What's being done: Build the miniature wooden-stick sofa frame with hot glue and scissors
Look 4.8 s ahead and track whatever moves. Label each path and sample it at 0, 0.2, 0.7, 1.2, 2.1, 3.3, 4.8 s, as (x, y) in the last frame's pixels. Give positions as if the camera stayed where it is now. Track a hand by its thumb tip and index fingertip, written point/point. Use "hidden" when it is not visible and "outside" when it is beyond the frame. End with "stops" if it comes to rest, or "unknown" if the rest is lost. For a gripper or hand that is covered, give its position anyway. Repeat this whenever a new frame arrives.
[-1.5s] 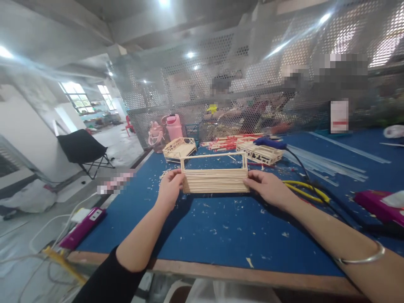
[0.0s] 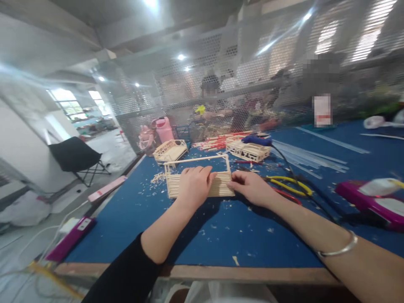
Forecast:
left hand: (211, 173)/(210, 172) (198, 175)/(196, 178) (197, 177)/(197, 173) (194, 172)/(177, 177) (207, 175)/(209, 171) (190, 180)/(191, 182) (171, 184)/(170, 183)

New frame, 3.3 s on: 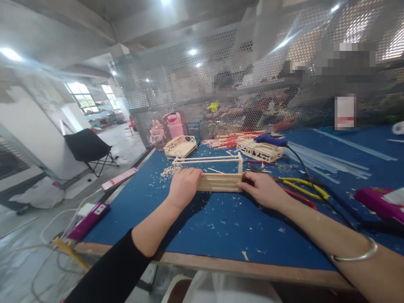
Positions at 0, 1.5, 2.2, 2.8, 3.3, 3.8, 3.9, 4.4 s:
left hand: (202, 174)/(203, 176) (185, 176)/(183, 176) (188, 183)/(185, 177) (184, 181)/(183, 181) (183, 182)/(183, 183) (182, 180)/(181, 181) (182, 179)/(181, 180) (179, 177)/(182, 179)
right hand: (238, 183)/(240, 187) (239, 184)/(240, 188) (239, 186)/(241, 189) (194, 193)/(194, 186) (218, 142)/(220, 153) outside/(400, 134) (345, 144)/(331, 158) (233, 172)/(240, 172)

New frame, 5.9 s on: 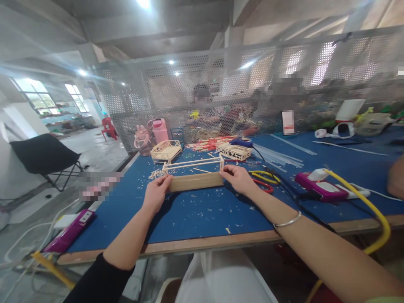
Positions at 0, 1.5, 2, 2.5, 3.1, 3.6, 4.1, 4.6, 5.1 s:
wooden-stick sofa frame with open rails: (194, 175) (200, 185) stops
thin wooden stick: (203, 171) (203, 171) (218, 168) (209, 168) (199, 181) (201, 181) (201, 182) (194, 165) (223, 148)
left hand: (173, 177)/(173, 177) (208, 157)/(207, 156) (193, 156)/(191, 158) (173, 172)/(172, 176) (177, 178)/(174, 179) (178, 179)/(174, 179) (181, 171)/(173, 177) (179, 165)/(177, 168) (213, 157)/(212, 161)
right hand: (220, 172)/(221, 175) (229, 166)/(228, 165) (235, 170)/(233, 174) (227, 166)/(230, 173) (216, 172)/(217, 179) (215, 173)/(217, 180) (225, 173)/(225, 176) (225, 163)/(227, 167) (233, 155)/(235, 138)

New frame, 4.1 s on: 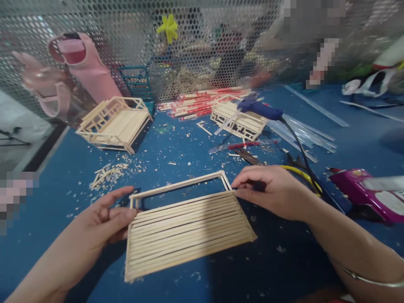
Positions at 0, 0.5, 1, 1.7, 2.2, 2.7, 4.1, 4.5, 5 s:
thin wooden stick: (188, 201) (173, 180) (262, 161) (191, 209) (181, 211) (185, 210) hidden hidden hidden
red and yellow handled scissors: (278, 172) (278, 172) (278, 172) (278, 172) (278, 172) (278, 172) (278, 172) (265, 171) (287, 200)
left hand: (144, 204)/(134, 187) (132, 198)/(135, 190) (222, 178)/(217, 180) (131, 204)/(133, 193) (135, 213)/(136, 193) (140, 214)/(135, 192) (288, 268)/(280, 249) (272, 251)/(244, 283) (283, 254)/(262, 269)
right hand: (236, 188)/(235, 193) (246, 182)/(246, 188) (290, 187)/(309, 132) (235, 193)/(236, 198) (218, 201)/(218, 206) (222, 197)/(216, 197) unknown

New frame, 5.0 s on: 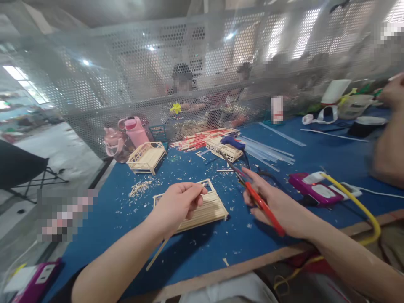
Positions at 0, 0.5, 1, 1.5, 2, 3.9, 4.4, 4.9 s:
thin wooden stick: (172, 234) (210, 183) (217, 186) (217, 190) (220, 193) (188, 199) stops
red and yellow handled scissors: (255, 195) (242, 213) (243, 211) (241, 218) (244, 220) (253, 183) stops
left hand: (207, 184)/(207, 196) (211, 181)/(210, 197) (213, 187)/(215, 204) (214, 192)/(222, 201) (218, 196)/(222, 213) (141, 190)/(145, 192) (161, 202)/(156, 197) (162, 201)/(157, 197)
right hand: (251, 207)/(240, 172) (247, 240)/(227, 190) (241, 218)/(244, 215) (239, 232)/(233, 224) (242, 233)/(242, 228) (211, 188)/(211, 194) (210, 195)/(213, 201) (210, 194)/(211, 200)

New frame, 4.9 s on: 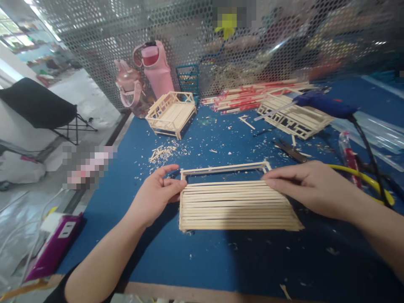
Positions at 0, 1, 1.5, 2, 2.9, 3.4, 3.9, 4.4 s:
wooden-stick sofa frame with open rails: (234, 200) (232, 167) (237, 190) (245, 202) (242, 191) (237, 199) (233, 194) (226, 186)
thin wooden stick: (226, 183) (229, 167) (231, 178) (234, 182) (231, 174) (225, 182) (224, 194) (245, 212)
blue hot glue gun: (324, 104) (324, 104) (324, 104) (324, 104) (324, 104) (324, 104) (324, 104) (319, 92)
left hand: (190, 180)/(179, 168) (177, 170)/(162, 152) (182, 187)/(167, 159) (187, 193)/(165, 159) (189, 194)/(161, 152) (188, 197)/(168, 157) (181, 192)/(161, 159) (180, 187)/(176, 184)
right hand: (266, 183)/(262, 189) (285, 157)/(285, 168) (282, 171)/(280, 176) (287, 175)/(286, 178) (324, 164)/(334, 180) (270, 184)/(253, 171) (268, 195)/(255, 195) (336, 109)/(329, 125)

